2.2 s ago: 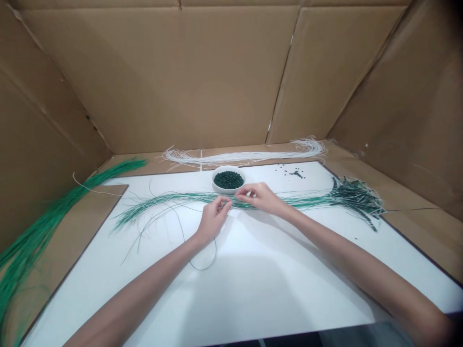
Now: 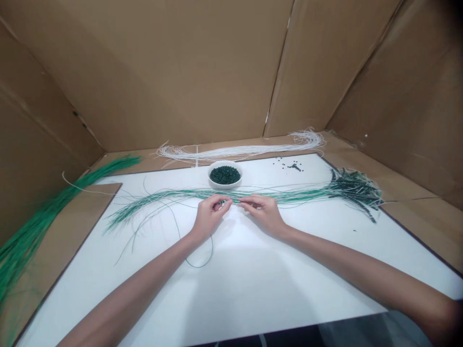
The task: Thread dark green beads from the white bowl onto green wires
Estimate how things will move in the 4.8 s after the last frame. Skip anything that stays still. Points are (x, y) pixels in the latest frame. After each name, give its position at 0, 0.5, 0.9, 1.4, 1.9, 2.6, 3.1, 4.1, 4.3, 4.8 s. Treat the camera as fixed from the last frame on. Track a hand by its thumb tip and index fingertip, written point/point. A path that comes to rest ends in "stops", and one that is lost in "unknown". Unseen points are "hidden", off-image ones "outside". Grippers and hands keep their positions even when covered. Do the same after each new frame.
right hand: (242, 204)/(238, 202) (242, 204)/(237, 202) (241, 206)/(234, 205) (242, 204)/(238, 203) (242, 204)/(237, 203) (242, 204)/(235, 207) (241, 204)/(237, 211) (239, 206)/(239, 213) (239, 206)/(239, 212) (240, 206)/(237, 207)

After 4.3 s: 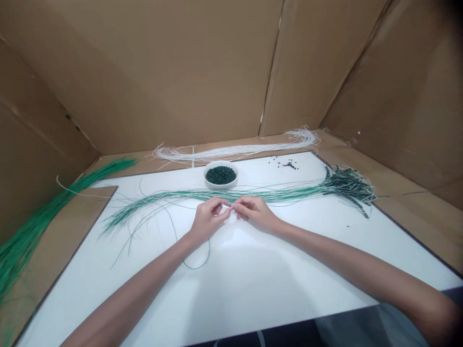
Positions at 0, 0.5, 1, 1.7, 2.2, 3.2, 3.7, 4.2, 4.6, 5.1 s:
left hand: (230, 210)/(230, 207) (229, 207)/(231, 205) (230, 208)/(233, 205) (226, 204)/(226, 204) stops
right hand: (234, 205)/(234, 212) (236, 205)/(232, 206) (238, 206)/(234, 207) (238, 202)/(234, 199) stops

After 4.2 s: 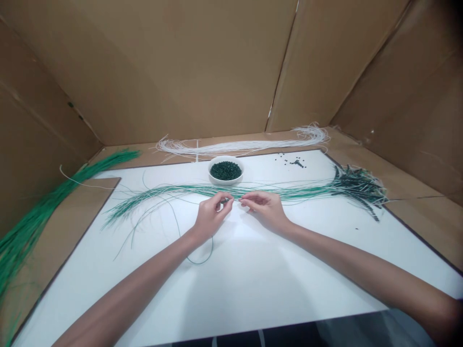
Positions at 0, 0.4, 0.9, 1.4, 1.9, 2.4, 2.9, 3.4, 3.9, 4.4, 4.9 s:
dark green bead: (241, 200) (241, 198) (244, 198) (244, 202) (247, 207) (247, 206) (259, 216) (285, 157) hidden hidden hidden
left hand: (231, 201)/(232, 201) (229, 199)/(229, 199) (229, 199)/(229, 199) (230, 200)/(230, 200) (231, 200)/(231, 200) (231, 201)/(231, 201) (231, 201)/(231, 200) (230, 199)/(230, 200) (221, 192)/(220, 193) stops
right hand: (243, 202)/(242, 200) (244, 201)/(243, 196) (247, 204)/(243, 197) (248, 206)/(246, 201) (250, 210)/(250, 208) (250, 209)/(246, 208) (259, 218)/(260, 215) (286, 159)/(285, 158) (245, 164)/(237, 163) (223, 167)/(222, 166) (249, 160)/(245, 161)

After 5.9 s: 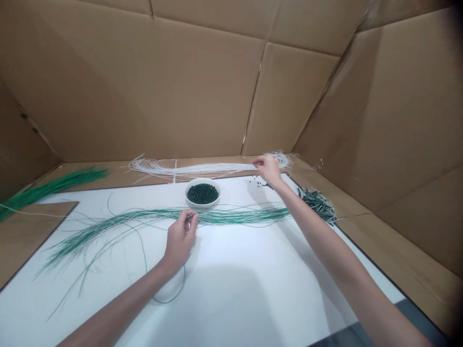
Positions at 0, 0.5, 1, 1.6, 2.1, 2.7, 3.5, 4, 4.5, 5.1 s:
dark green bead: hidden hidden (216, 187) (218, 221) (216, 224) stops
left hand: (198, 217)/(197, 219) (199, 219)/(198, 222) (202, 222)/(200, 222) (208, 230)/(210, 228) stops
right hand: (253, 168)/(246, 166) (206, 186)/(201, 185) (217, 190)/(212, 192) (220, 223)/(216, 224) (218, 227)/(215, 225) stops

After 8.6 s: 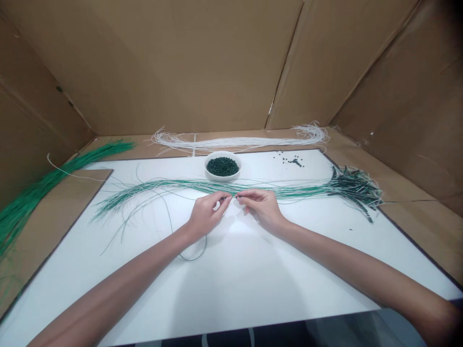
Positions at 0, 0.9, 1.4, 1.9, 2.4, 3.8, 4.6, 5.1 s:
dark green bead: (237, 196) (236, 197) (235, 197) (233, 198) (226, 197) stops
right hand: (239, 200)/(238, 195) (239, 201)/(237, 196) (238, 201)/(236, 197) (237, 201)/(235, 198) (239, 198)/(233, 195) (241, 198)/(233, 196) (238, 202)/(228, 201) (236, 203)/(228, 202)

